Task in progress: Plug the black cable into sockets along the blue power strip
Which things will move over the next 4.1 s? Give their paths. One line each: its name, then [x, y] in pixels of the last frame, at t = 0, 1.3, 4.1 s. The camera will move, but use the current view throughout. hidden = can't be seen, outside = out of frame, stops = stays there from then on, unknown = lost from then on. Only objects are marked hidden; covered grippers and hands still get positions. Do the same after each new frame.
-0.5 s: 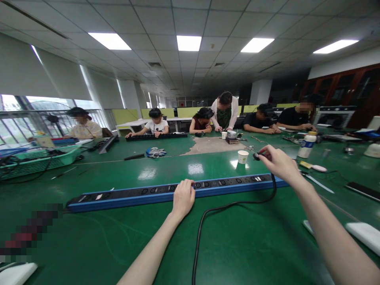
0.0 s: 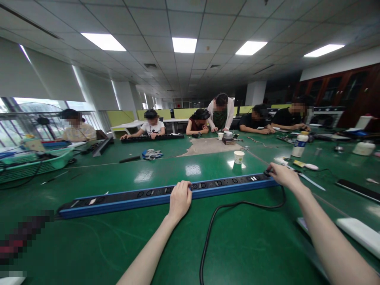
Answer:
black power cable with plug: hidden [241, 206] [233, 203]

